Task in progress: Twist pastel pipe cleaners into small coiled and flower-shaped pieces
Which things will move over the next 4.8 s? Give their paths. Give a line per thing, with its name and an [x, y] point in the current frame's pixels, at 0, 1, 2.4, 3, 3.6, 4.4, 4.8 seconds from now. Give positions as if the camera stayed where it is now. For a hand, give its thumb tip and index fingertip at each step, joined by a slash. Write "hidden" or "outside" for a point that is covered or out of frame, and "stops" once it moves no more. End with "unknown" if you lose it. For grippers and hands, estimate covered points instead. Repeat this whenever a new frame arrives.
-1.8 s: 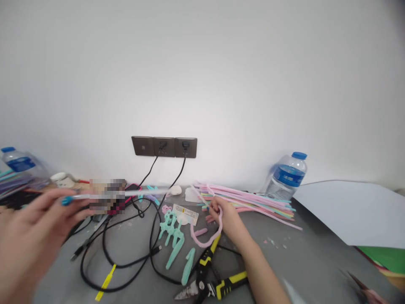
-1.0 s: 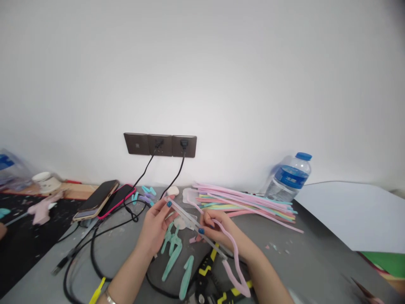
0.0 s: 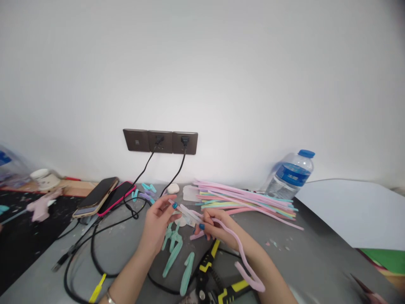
pink pipe cleaner: [240, 245] [240, 243] [220, 223] [206, 209] [202, 210] [195, 203] [193, 201]
translucent glue stick: [192, 217] [194, 222] [204, 232] [194, 231] [206, 243] [211, 238] [211, 239]
left hand: [177, 203]/[175, 197] [188, 217]/[187, 215] [186, 221]/[182, 226] [186, 225]/[192, 229] [191, 237]/[190, 241] [199, 243]/[200, 251] [204, 258]/[205, 250]
right hand: [200, 225]/[213, 226] [198, 226]/[211, 233] [221, 202]/[213, 225] [196, 215]/[199, 227] [192, 223]/[196, 228] [195, 220]/[194, 224] [194, 217]/[196, 228]

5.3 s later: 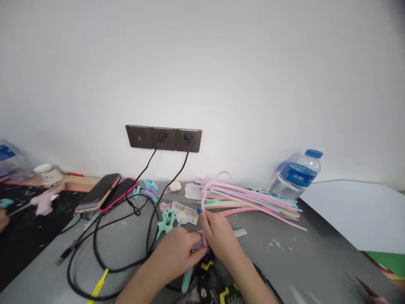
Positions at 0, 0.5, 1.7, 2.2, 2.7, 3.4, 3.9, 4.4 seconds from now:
pink pipe cleaner: [203, 201] [219, 214] [218, 218] [206, 242] [202, 219] [198, 260] [193, 221] [207, 283]
translucent glue stick: [212, 241] [217, 259] [197, 232] outside [184, 182] outside [198, 196] outside
left hand: [202, 248]/[199, 254] [198, 259]/[184, 269] [187, 232]/[182, 242] [197, 301]/outside [175, 201]/[177, 211] [189, 301]/outside [181, 211]/[178, 223] outside
right hand: [200, 210]/[203, 228] [208, 221]/[208, 240] [206, 224]/[208, 230] [206, 229]/[213, 231] [194, 218]/[199, 225] [197, 249]/[202, 246] [195, 225]/[199, 232] [210, 258]/[215, 256]

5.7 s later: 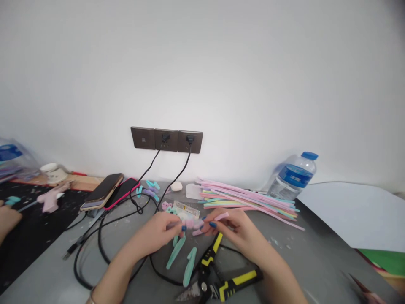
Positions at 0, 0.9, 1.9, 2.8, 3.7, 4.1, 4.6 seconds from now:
pink pipe cleaner: [196, 224] [187, 200] [198, 221] [195, 209] [201, 215] [205, 219] [221, 210]
translucent glue stick: [192, 224] [196, 191] [220, 216] [211, 202] [216, 209] [220, 214] [214, 213]
left hand: [185, 225]/[179, 240] [181, 204]/[178, 217] [190, 223]/[188, 239] [189, 213]/[189, 226] [198, 217]/[196, 232] [200, 223]/[200, 236] [189, 224]/[187, 231]
right hand: [211, 223]/[205, 226] [203, 217]/[202, 221] [212, 218]/[206, 226] [207, 215]/[200, 216] [200, 218]/[199, 212] [196, 221]/[195, 221] [210, 209]/[213, 213]

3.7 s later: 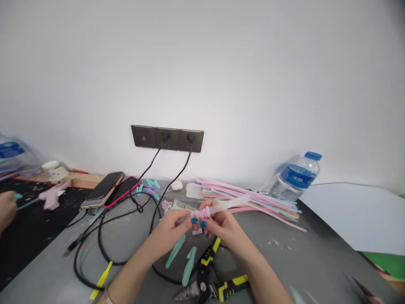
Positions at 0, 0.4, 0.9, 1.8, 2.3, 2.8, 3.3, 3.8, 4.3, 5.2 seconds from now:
pink pipe cleaner: [201, 215] [205, 218] [221, 210] [216, 219] [207, 221] [210, 221] [206, 220] [207, 220] [204, 225] [207, 233]
translucent glue stick: [216, 209] [221, 214] [215, 213] [191, 208] hidden hidden hidden hidden hidden [218, 211]
left hand: [197, 217]/[196, 232] [200, 223]/[200, 236] [189, 223]/[187, 231] [175, 213]/[178, 214] [197, 215]/[194, 216] [204, 227]/[205, 215] [202, 224]/[195, 210] [203, 225]/[193, 207] [201, 228]/[203, 223] [198, 231]/[213, 226]
right hand: [199, 218]/[199, 212] [195, 221]/[194, 221] [210, 209]/[213, 213] [205, 215]/[205, 221] [195, 219]/[196, 224] [197, 215]/[198, 223] [200, 211]/[188, 220] [199, 209]/[186, 209] [203, 209]/[197, 223] [207, 215]/[204, 238]

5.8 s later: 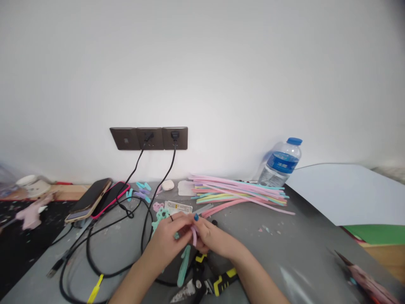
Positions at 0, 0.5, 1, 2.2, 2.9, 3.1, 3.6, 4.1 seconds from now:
pink pipe cleaner: [194, 234] [195, 236] [193, 230] [186, 223] [185, 218] [184, 216] [183, 215] [187, 210]
left hand: [190, 229]/[200, 226] [189, 229]/[198, 230] [186, 228]/[191, 228] [179, 222]/[185, 223] [175, 219]/[181, 221] [174, 216]/[176, 218] [173, 214]/[177, 212] [181, 211]/[184, 206]
right hand: [192, 216]/[192, 233] [191, 217]/[197, 239] [194, 209]/[190, 227] [192, 214]/[188, 215] [196, 215]/[191, 216] [197, 217]/[193, 218] [196, 216]/[189, 220] [198, 212]/[198, 213]

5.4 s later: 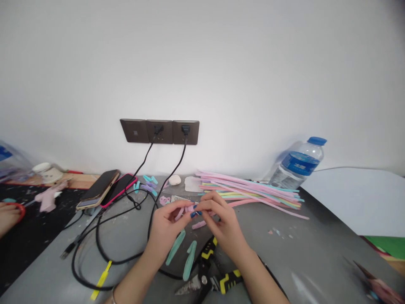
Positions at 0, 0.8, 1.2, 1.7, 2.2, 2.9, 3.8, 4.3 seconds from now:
pink pipe cleaner: [189, 209] [191, 212] [192, 217] [193, 213] [195, 219] [196, 219] [197, 216] [200, 216]
left hand: [192, 213]/[193, 206] [192, 215]/[196, 210] [194, 217]/[200, 214] [191, 215]/[197, 211] [194, 217]/[198, 215] [196, 217]/[202, 214] [195, 223]/[192, 209] [194, 217]/[195, 216]
right hand: [203, 209]/[195, 213] [200, 208]/[201, 212] [199, 218]/[203, 215] [202, 209]/[201, 209] [199, 213]/[202, 213] [200, 213]/[201, 212] [199, 214]/[203, 208] [201, 214]/[204, 210]

